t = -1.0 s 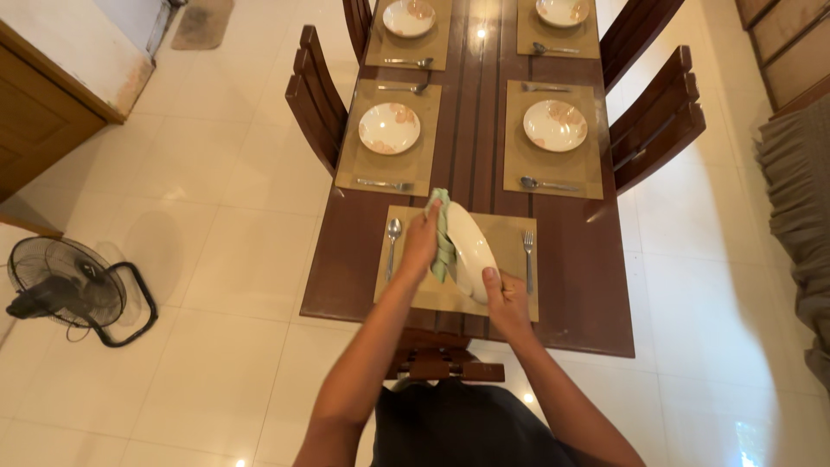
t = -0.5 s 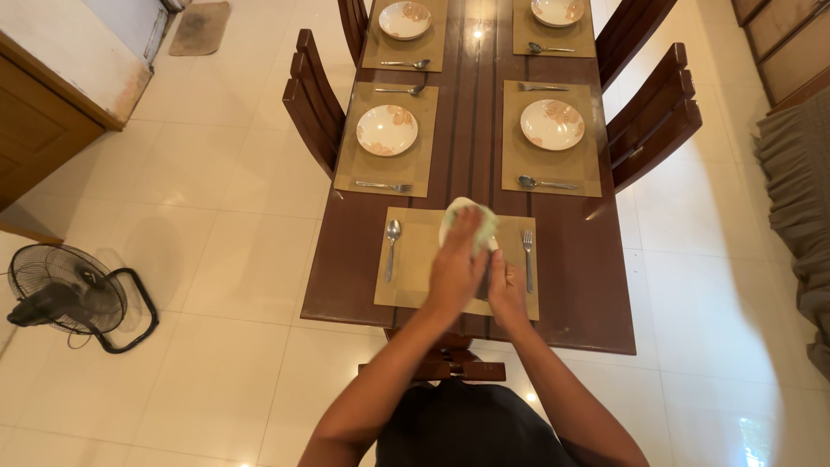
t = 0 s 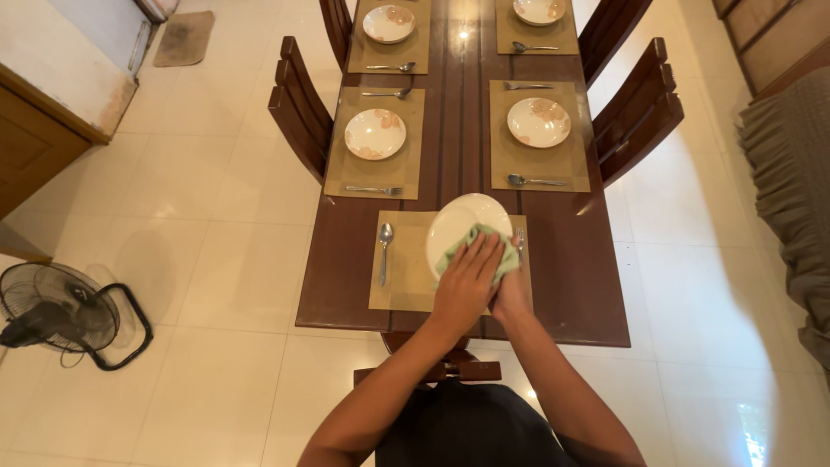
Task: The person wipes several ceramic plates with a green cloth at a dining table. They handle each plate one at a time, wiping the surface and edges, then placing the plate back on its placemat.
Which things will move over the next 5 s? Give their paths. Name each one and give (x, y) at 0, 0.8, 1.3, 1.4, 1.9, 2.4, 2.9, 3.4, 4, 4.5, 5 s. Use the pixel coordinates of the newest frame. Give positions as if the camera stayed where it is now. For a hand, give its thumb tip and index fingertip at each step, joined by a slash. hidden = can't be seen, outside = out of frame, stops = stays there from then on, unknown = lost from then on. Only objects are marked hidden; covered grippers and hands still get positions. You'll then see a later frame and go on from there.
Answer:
white ceramic plate with orange flowers: (467, 233) (462, 252) (483, 233) (479, 234) (485, 230) (482, 235) (485, 235) (476, 232) (454, 247) (451, 258) (452, 261)
green cloth: (482, 252) (430, 214) (457, 237) (450, 237) (470, 249) (470, 231) (459, 236) (458, 270) (415, 289) (407, 285) (410, 282)
left hand: (498, 281)/(500, 244) (428, 202)/(433, 202) (468, 260)/(462, 230) (455, 241)/(446, 216) (490, 272)/(486, 237) (483, 245)/(472, 215) (459, 237)/(454, 214) (453, 261)/(454, 249) (422, 252)/(421, 244) stops
right hand: (516, 245)/(493, 238) (498, 256)/(489, 266) (535, 237)/(503, 225) (528, 238)/(498, 228) (538, 237)/(504, 229) (526, 242)/(498, 235) (527, 240)/(499, 231) (482, 246)/(473, 244) (452, 289)/(442, 270) (487, 261)/(485, 265) (484, 263)/(482, 265)

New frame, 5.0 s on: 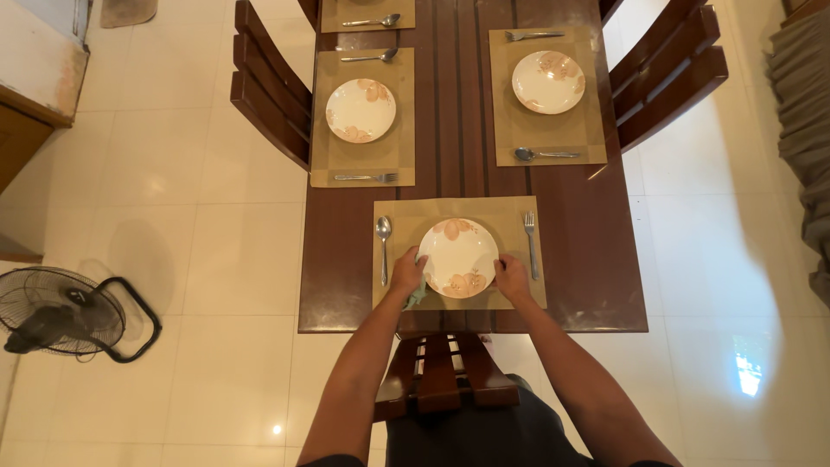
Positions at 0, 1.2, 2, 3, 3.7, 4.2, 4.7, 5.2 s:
green cloth: (415, 291) (327, 311) (341, 306) stops
left hand: (428, 254)/(425, 246) (371, 269)/(352, 252) (431, 257)/(414, 228) (439, 255)/(422, 226) (439, 259)/(422, 228) (440, 260)/(423, 229) (441, 264)/(426, 235) (458, 393)/(450, 380)
right hand: (492, 257)/(490, 259) (483, 273)/(493, 253) (468, 264)/(478, 236) (467, 261)/(477, 232) (469, 258)/(478, 228) (469, 257)/(479, 229) (467, 260)/(476, 231) (487, 276)/(485, 263)

